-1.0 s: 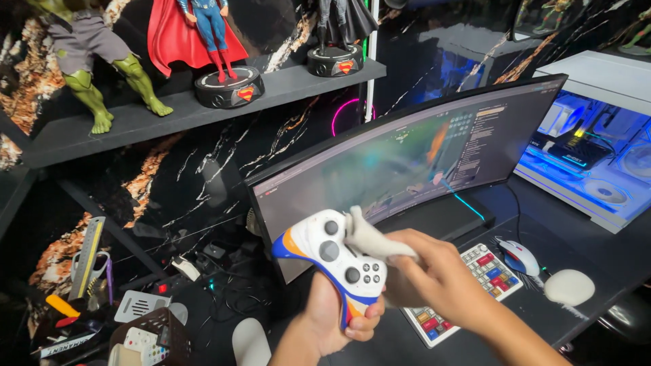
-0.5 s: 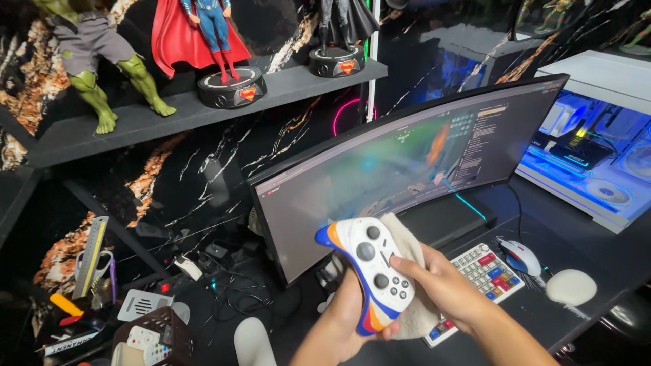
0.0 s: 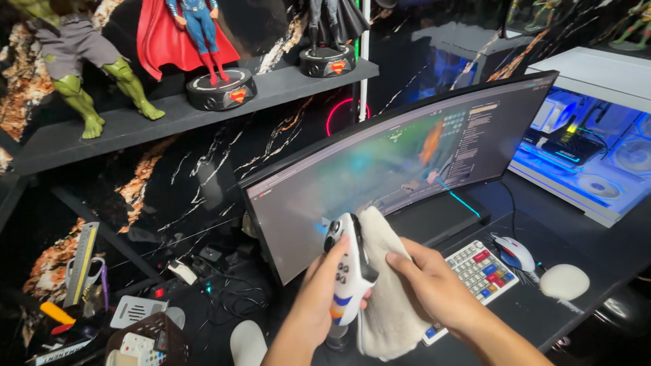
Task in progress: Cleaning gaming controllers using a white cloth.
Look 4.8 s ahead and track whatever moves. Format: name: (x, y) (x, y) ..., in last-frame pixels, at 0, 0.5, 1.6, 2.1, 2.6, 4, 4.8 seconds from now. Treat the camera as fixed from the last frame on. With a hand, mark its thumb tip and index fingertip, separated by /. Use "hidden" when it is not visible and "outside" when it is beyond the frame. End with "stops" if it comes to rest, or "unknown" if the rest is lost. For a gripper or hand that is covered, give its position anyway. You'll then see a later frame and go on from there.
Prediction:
white, blue and orange game controller: (348, 268) (342, 302) (342, 290) (351, 263) (340, 259) (365, 266) (338, 259)
white cleaning cloth: (389, 287) (370, 248) (374, 242) (403, 230) (375, 244) (407, 266) (377, 264)
left hand: (344, 241)/(358, 260) (338, 248)/(362, 276) (346, 227)/(368, 252) (345, 222)/(364, 266) (329, 216)/(357, 248) (348, 241)/(362, 246) (340, 250)/(335, 243)
right hand: (389, 257)/(371, 249) (373, 299)/(354, 271) (380, 292)/(358, 266) (397, 252)/(387, 226) (379, 276)/(364, 252) (405, 239)/(404, 231) (375, 254)/(375, 242)

